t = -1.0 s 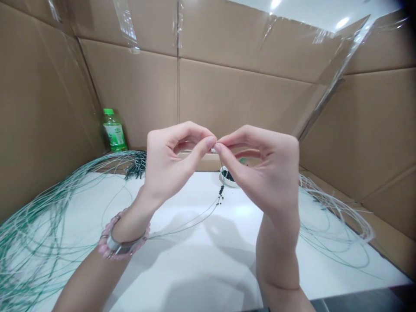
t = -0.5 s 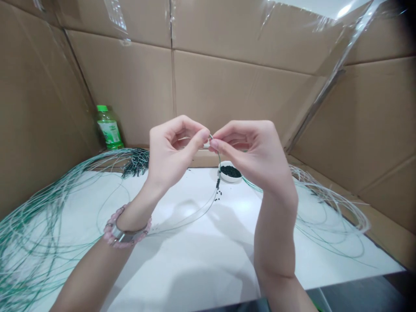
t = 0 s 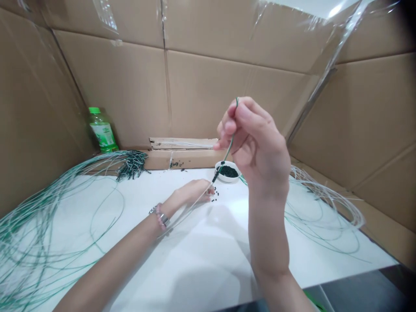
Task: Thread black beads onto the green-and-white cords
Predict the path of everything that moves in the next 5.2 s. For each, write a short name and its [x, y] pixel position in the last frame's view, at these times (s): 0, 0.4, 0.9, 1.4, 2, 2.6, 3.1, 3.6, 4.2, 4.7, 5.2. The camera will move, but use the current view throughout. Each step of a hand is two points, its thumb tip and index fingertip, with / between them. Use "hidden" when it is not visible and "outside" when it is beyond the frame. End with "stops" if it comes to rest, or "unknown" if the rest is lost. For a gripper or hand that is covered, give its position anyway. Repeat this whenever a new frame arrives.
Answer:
green-and-white cords strung with black beads: [216, 176] [221, 178] [220, 180] [213, 187] [218, 190] [219, 191] [219, 191] [221, 189] [215, 195] [213, 193] [212, 189]
small black bead: hidden hidden [196, 132] [197, 131] [201, 138] [204, 143] [206, 144] [206, 144] [203, 137] stops
left hand: [210, 199]/[212, 196] [211, 200]/[213, 201] [197, 133]/[197, 136] [201, 131]/[196, 134] [205, 139]/[200, 140] [206, 145]/[206, 148] [208, 146]/[206, 148] [207, 146]/[209, 149] [208, 137]/[200, 140] [207, 135]/[202, 138] [208, 139]/[199, 137]
right hand: [231, 108]/[223, 115] [228, 112]/[230, 120] [214, 128]/[216, 135] [205, 137]/[204, 144] [207, 145]/[204, 151] [209, 150]/[207, 158] [213, 150]/[209, 155] [215, 148]/[211, 157] [204, 143]/[208, 150] [207, 137]/[209, 145] [211, 141]/[208, 145]

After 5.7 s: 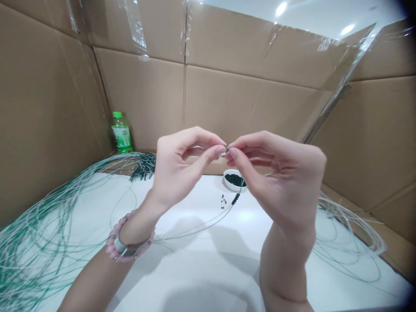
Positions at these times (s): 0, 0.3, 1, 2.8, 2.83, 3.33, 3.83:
green-and-white cords strung with black beads: [235, 198] [236, 203] [229, 200] [241, 178] [240, 178] [233, 192] [234, 194]
small black bead: [227, 148] [227, 148] [222, 147] [248, 165] [247, 166] hidden hidden
left hand: [232, 153]/[224, 150] [230, 154]/[229, 152] [226, 145]/[221, 149] [225, 181]/[224, 184] [224, 175]/[224, 177] [220, 137]/[217, 139] [223, 140]/[222, 139]
right hand: [234, 154]/[233, 162] [237, 153]/[233, 160] [227, 149]/[221, 142] [257, 119]/[252, 128] [251, 122]/[247, 130] [227, 145]/[224, 150] [225, 150]/[223, 155]

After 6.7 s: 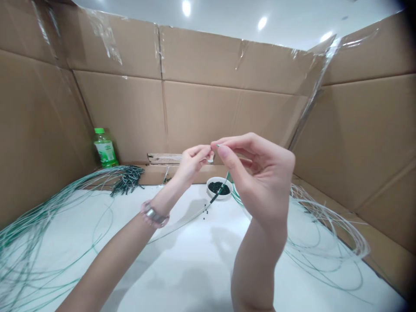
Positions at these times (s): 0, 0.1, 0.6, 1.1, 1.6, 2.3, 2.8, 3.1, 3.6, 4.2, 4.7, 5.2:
green-and-white cords strung with black beads: [214, 198] [210, 202] [170, 216] [162, 214] [167, 213] [164, 211] [165, 210] [168, 209] [165, 212] [165, 207] [168, 205] [171, 209]
small black bead: hidden [197, 145] [157, 156] [156, 157] [163, 157] [158, 155] [160, 155] [166, 156] [165, 156] [165, 153] [165, 156] [168, 157]
left hand: [208, 139]/[211, 145] [202, 145]/[202, 150] [155, 154]/[164, 156] [154, 152]/[165, 155] [165, 151]/[162, 154] [159, 153]/[163, 156] [158, 154]/[167, 156] [163, 154]/[170, 159] [164, 155]/[168, 160] [163, 154]/[166, 158] [168, 159]/[166, 160] [172, 163]/[172, 162]
right hand: [221, 149]/[217, 152] [215, 150]/[212, 156] [171, 168]/[163, 175] [169, 169]/[157, 172] [172, 167]/[162, 173] [169, 165]/[157, 168] [171, 166]/[159, 170] [173, 162]/[166, 170] [169, 163]/[164, 170] [171, 162]/[165, 168] [175, 159]/[165, 172] [179, 161]/[169, 171]

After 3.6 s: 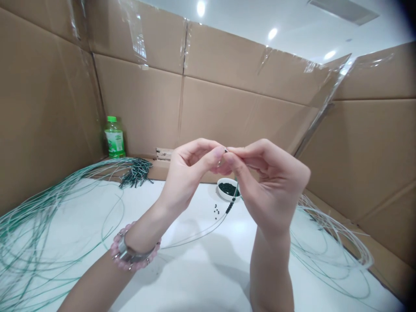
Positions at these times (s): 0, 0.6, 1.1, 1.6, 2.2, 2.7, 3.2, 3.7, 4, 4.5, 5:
green-and-white cords strung with black beads: [229, 207] [228, 202] [228, 200] [229, 204] [222, 197] [226, 203] [232, 196] [234, 192] [237, 189] [233, 200] [234, 201]
small black bead: [226, 150] [221, 148] [223, 151] [224, 152] [222, 154] [221, 155] [242, 178] [242, 173] hidden hidden hidden
left hand: [226, 149]/[228, 155] [222, 149]/[217, 153] [229, 153]/[220, 155] [231, 158]/[227, 157] [218, 149]/[220, 156] [225, 151]/[221, 158] unknown
right hand: [227, 158]/[231, 164] [230, 157]/[229, 162] [232, 155]/[226, 166] [235, 157]/[227, 166] [225, 166]/[224, 169] [224, 160]/[219, 164] [250, 139]/[249, 146] [240, 143]/[239, 152] [231, 145]/[231, 152] [226, 152]/[226, 155] [226, 154]/[227, 159]

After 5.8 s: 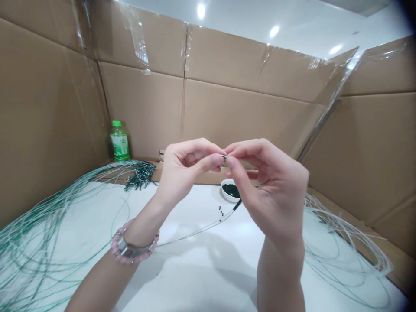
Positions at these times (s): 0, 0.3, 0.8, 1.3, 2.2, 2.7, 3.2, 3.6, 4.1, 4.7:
green-and-white cords strung with black beads: [237, 205] [237, 203] [237, 206] [234, 204] [241, 192] [252, 186] [247, 189] [246, 204] [243, 204] [238, 199]
small black bead: hidden hidden hidden hidden hidden hidden hidden [232, 151] [235, 159] [228, 159]
left hand: [225, 158]/[224, 157] [224, 154]/[223, 154] [228, 156]/[228, 158] [225, 158]/[222, 159] [233, 180]/[233, 184] unknown
right hand: [227, 163]/[229, 165] [229, 161]/[231, 163] [232, 167]/[234, 170] [228, 162]/[227, 162] [244, 149]/[245, 154] [261, 140]/[262, 145] [250, 149]/[252, 155] [243, 165]/[244, 165] [237, 168]/[241, 169] [233, 170]/[233, 170]

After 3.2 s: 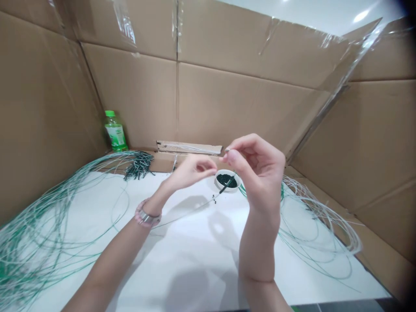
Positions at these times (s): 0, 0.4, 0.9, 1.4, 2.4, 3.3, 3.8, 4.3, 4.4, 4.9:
green-and-white cords strung with black beads: [223, 189] [218, 204] [215, 204] [213, 198] [206, 198] [206, 196] [206, 195] [207, 197] [207, 196] [208, 190]
right hand: [230, 150]/[229, 157] [220, 167]/[218, 169] [215, 169]/[215, 172] [213, 170]/[209, 172] [207, 163]/[205, 160] [215, 161]/[210, 164] [216, 163]/[210, 165] [215, 163]/[210, 161] [214, 164]/[210, 160] [217, 176]/[214, 174]

